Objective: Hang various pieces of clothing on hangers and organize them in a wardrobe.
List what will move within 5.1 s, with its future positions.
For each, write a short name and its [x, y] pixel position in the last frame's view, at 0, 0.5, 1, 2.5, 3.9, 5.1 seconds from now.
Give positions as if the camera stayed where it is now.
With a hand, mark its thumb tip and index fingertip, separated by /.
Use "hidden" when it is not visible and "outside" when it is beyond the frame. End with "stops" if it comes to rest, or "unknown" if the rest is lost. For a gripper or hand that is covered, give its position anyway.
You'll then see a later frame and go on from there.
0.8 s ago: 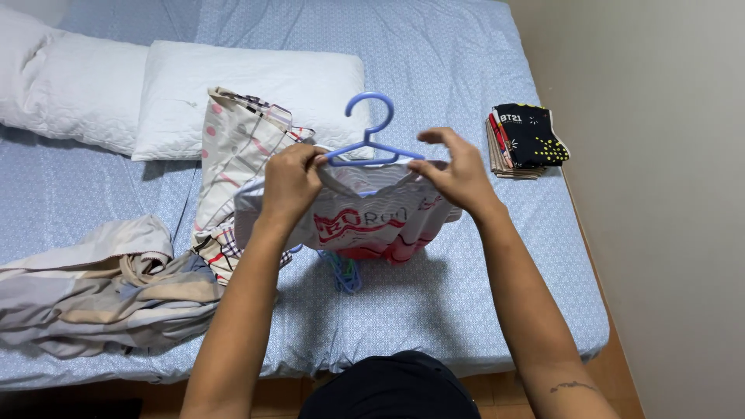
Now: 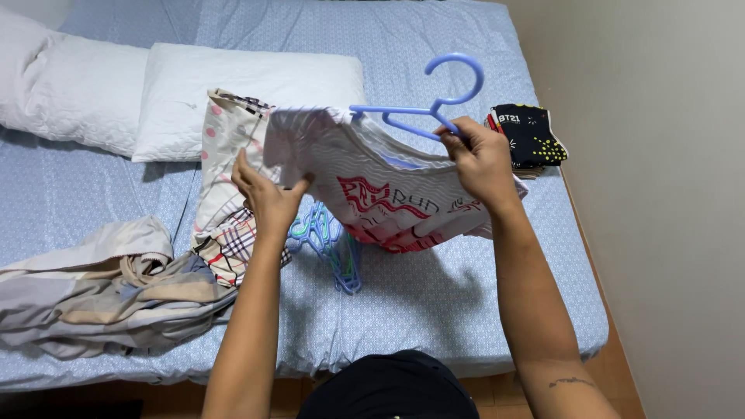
white and red PRU Run T-shirt: [390, 196] [396, 202] [385, 206] [380, 169] [290, 311] outside
blue plastic hanger: [433, 116] [454, 123] [441, 149] [495, 18] [193, 266] outside
left hand: [312, 183]/[248, 149] [332, 168]/[301, 149] [261, 130]/[261, 125] [296, 197]/[290, 193] [168, 334]/[167, 336] outside
right hand: [444, 138]/[436, 138] [459, 145]/[453, 147] [455, 166]/[449, 160] [505, 50]/[501, 50] [264, 225]/[260, 204] outside

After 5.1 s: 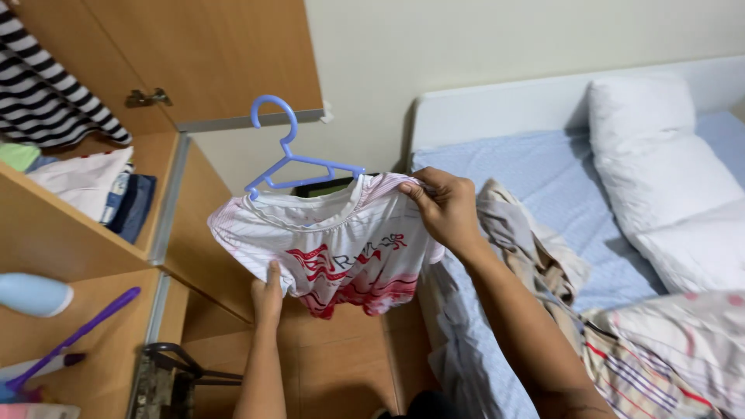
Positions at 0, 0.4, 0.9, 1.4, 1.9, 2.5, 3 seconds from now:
white and red PRU Run T-shirt: [340, 254] [263, 204] [197, 141] [133, 99] outside outside outside
blue plastic hanger: [293, 163] [213, 64] outside outside outside outside outside
left hand: [270, 262]/[274, 285] [266, 289]/[261, 287] [211, 277]/[218, 284] [115, 141]/[116, 143] [1, 80]/outside outside [34, 149]/[33, 148]
right hand: [400, 186]/[406, 184] [330, 101]/[332, 106] [238, 5]/[244, 20] outside outside outside outside

